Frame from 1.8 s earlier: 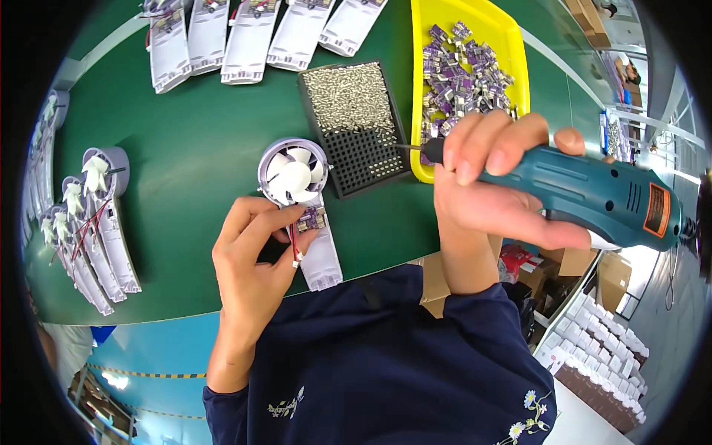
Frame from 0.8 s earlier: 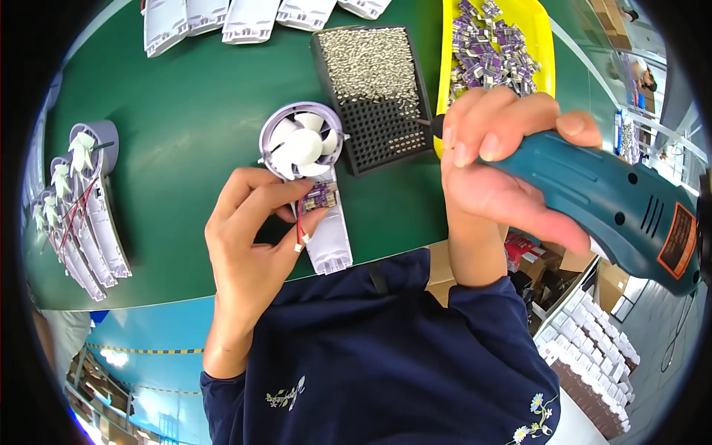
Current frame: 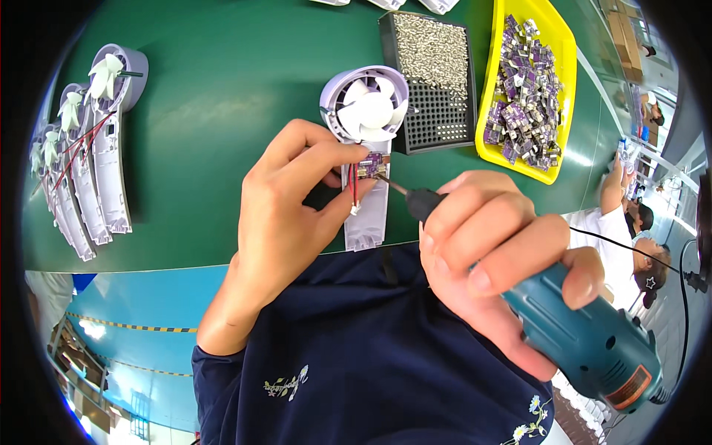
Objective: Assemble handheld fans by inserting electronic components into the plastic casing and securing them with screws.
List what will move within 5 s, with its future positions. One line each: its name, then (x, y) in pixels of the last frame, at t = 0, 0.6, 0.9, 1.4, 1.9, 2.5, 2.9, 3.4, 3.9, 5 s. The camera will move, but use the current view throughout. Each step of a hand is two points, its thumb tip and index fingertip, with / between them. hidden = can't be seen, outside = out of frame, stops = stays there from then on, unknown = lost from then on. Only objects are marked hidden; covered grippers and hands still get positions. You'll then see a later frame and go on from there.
teal electric screwdriver: (551, 311) (517, 337) (580, 238) (449, 155) (449, 142) (551, 164) (567, 150) (572, 144) stops
lilac handheld fan casing: (367, 154) (370, 156) (365, 151) (387, 178) (377, 158) (259, 74) hidden outside outside outside
left hand: (362, 179)/(362, 151) (361, 184)/(366, 152) (360, 171)/(361, 145) (377, 204)/(377, 179) (369, 189)/(371, 162) (238, 93)/(236, 56) unknown
right hand: (535, 397)/(609, 295) (488, 406)/(540, 314) (580, 325)/(615, 209) (403, 210)/(406, 175) (393, 193)/(405, 168) (531, 181)/(526, 161) (560, 150)/(560, 158) (483, 66)/(499, 33) outside outside

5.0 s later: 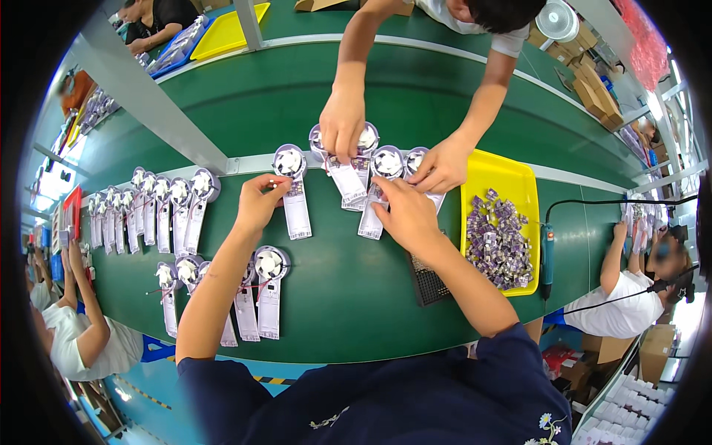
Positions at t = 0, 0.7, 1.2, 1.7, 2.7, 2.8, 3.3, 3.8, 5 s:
lilac handheld fan casing: (294, 189) (294, 189) (298, 188) (291, 179) (313, 110) (309, 111) (340, 102) (362, 93) (393, 62)
lilac handheld fan casing: (380, 189) (386, 192) (398, 199) (424, 199) (473, 99) (473, 98) (461, 147) (500, 123) (476, 71)
left hand: (287, 183)/(289, 182) (290, 182)/(292, 182) (292, 183)/(293, 181) (286, 173)/(287, 172) (305, 107)/(306, 106) (300, 111)/(302, 110) (320, 102)/(324, 102) (341, 95)/(343, 93) (387, 58)/(385, 58)
right hand: (376, 203)/(379, 179) (384, 200)/(380, 197) (403, 190)/(403, 185) (437, 194)/(437, 187) (481, 99)/(482, 94) (479, 96)/(479, 92) (469, 133)/(467, 125) (504, 120)/(504, 116) (471, 66)/(477, 67)

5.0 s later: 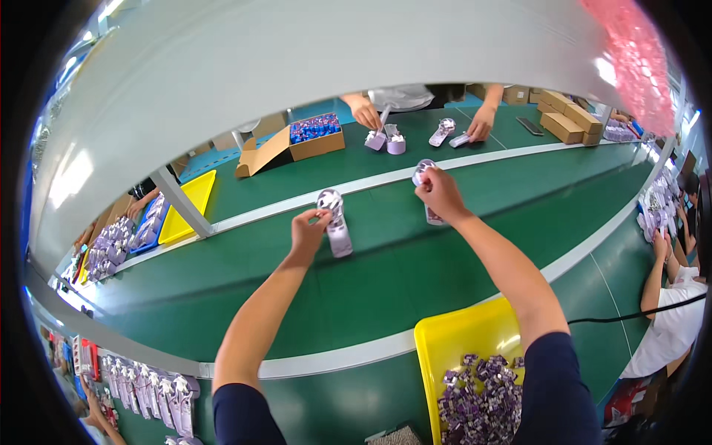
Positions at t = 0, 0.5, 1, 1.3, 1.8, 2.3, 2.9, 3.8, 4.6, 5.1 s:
lilac handheld fan casing: (335, 220) (370, 183) (359, 177) (368, 164) (368, 164) (368, 164) hidden hidden hidden hidden
lilac handheld fan casing: (428, 189) (384, 170) (379, 172) (385, 160) (385, 160) (385, 160) hidden hidden hidden hidden
left hand: (330, 215)/(329, 214) (369, 186)/(362, 175) (379, 205)/(361, 182) (335, 318)/(334, 296) outside/(199, 443) outside outside outside stops
right hand: (422, 185)/(429, 182) (383, 178)/(381, 169) (392, 189)/(392, 178) (393, 217)/(388, 209) outside outside (486, 374)/(485, 357) outside/(435, 430) outside outside

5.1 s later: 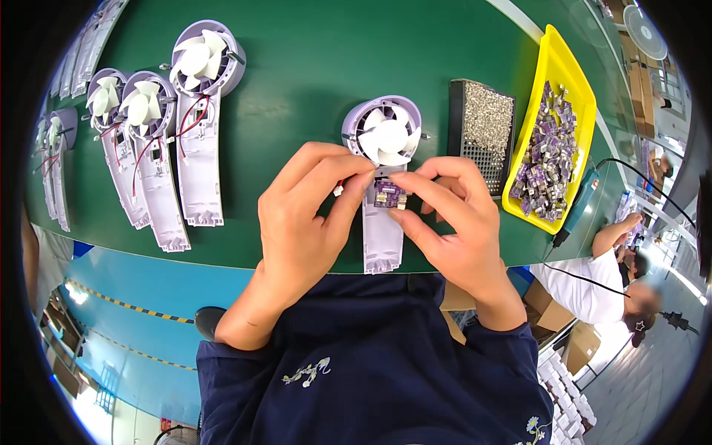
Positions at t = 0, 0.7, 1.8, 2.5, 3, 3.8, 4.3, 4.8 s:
teal electric screwdriver: (580, 202) (580, 202) (580, 202) (580, 202) (580, 202) (580, 236) (496, 173) (612, 251)
lilac handheld fan casing: (383, 181) (381, 183) (361, 169) (369, 171) (342, 168) (371, 159) (383, 165) (386, 173)
small purple circuit board: (388, 195) (384, 191) (387, 185) (392, 186) (375, 183) (400, 170) (405, 174) (409, 184)
left hand: (359, 175)/(361, 164) (362, 175)/(364, 165) (367, 195)/(372, 171) (368, 200)/(383, 172) (357, 197)/(365, 167) (386, 186)/(394, 156) (388, 185)/(396, 156) (388, 199)/(400, 169)
right hand: (399, 215)/(396, 178) (394, 209)/(393, 176) (389, 200)/(400, 173) (405, 220)/(427, 176) (575, 214)/(587, 214) (548, 251)/(545, 238) (482, 243)/(483, 199) (629, 303)/(618, 234)

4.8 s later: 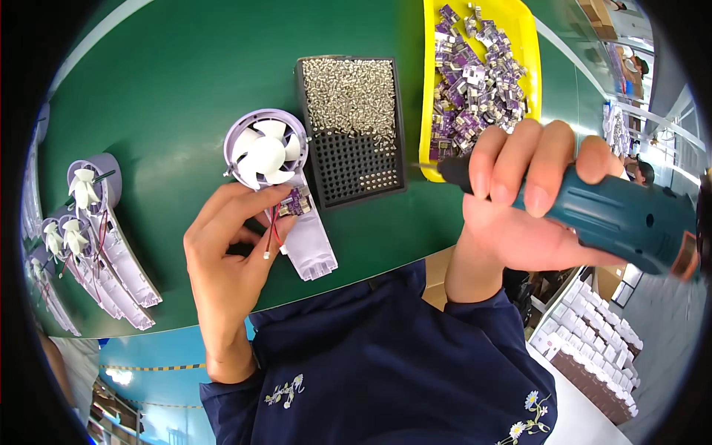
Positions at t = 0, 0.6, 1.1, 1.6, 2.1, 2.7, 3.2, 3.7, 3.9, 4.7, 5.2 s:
teal electric screwdriver: (590, 209) (561, 213) (559, 229) (563, 300) (477, 329) (473, 361) (529, 377) (534, 347) (543, 328) (557, 295) (561, 305)
left hand: (287, 223)/(281, 190) (286, 224)/(276, 192) (288, 221)/(278, 189) (292, 218)/(288, 186) (295, 214)/(291, 186) (303, 217)/(291, 181) (304, 233)/(295, 213) (304, 245)/(306, 234) (306, 248)/(306, 239) (309, 254)/(307, 241) (317, 265)/(316, 245)
right hand: (631, 281)/(591, 186) (590, 300)/(572, 179) (580, 315)/(560, 189) (585, 377)/(591, 291) (506, 397)/(464, 320) (510, 435)/(487, 364) (546, 429)/(545, 389) (573, 398)/(541, 346) (582, 388)/(535, 321) (601, 356)/(561, 302) (603, 358)/(535, 327)

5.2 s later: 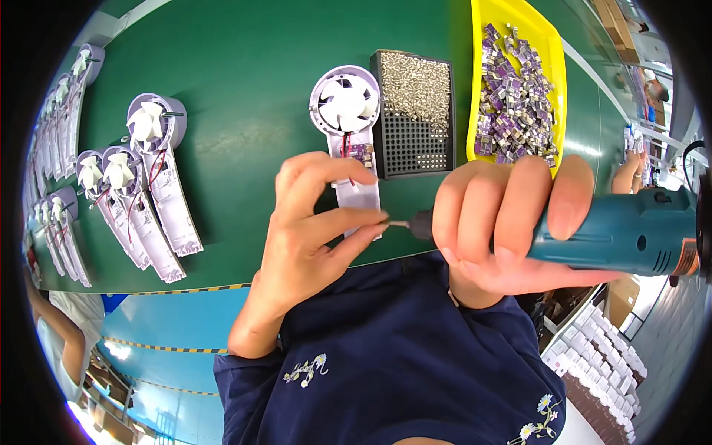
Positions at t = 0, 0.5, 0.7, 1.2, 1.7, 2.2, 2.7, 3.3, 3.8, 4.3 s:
teal electric screwdriver: (590, 234) (544, 265) (532, 257) (551, 239) (576, 236) (597, 128) (509, 19) (499, 10) (517, 6) (350, 175)
lilac handheld fan casing: (352, 150) (354, 155) (353, 156) (352, 147) outside (435, 0) (450, 3) stops
lilac handheld fan casing: (162, 170) (162, 170) (162, 170) (162, 170) (162, 170) (162, 170) (162, 170) (165, 167) (345, 174) (342, 172)
small purple circuit board: (358, 156) (359, 161) (358, 163) (357, 157) outside (439, 1) (452, 2) stops
left hand: (370, 232)/(377, 208) (351, 176)/(349, 148) (352, 178)/(350, 149) (347, 168)/(350, 141) outside (426, 5)/outside (131, 175)/(120, 136) (169, 177)/(166, 160) (339, 185)/(342, 175) (311, 176)/(304, 157)
right hand: (628, 291)/(577, 222) (567, 351)/(531, 234) (546, 335)/(496, 225) (538, 279)/(474, 187) (584, 262)/(564, 218) (567, 126)/(577, 111) (507, 45)/(516, 35) (494, 34)/(503, 22) (507, 33)/(519, 21) (374, 206)/(355, 140)

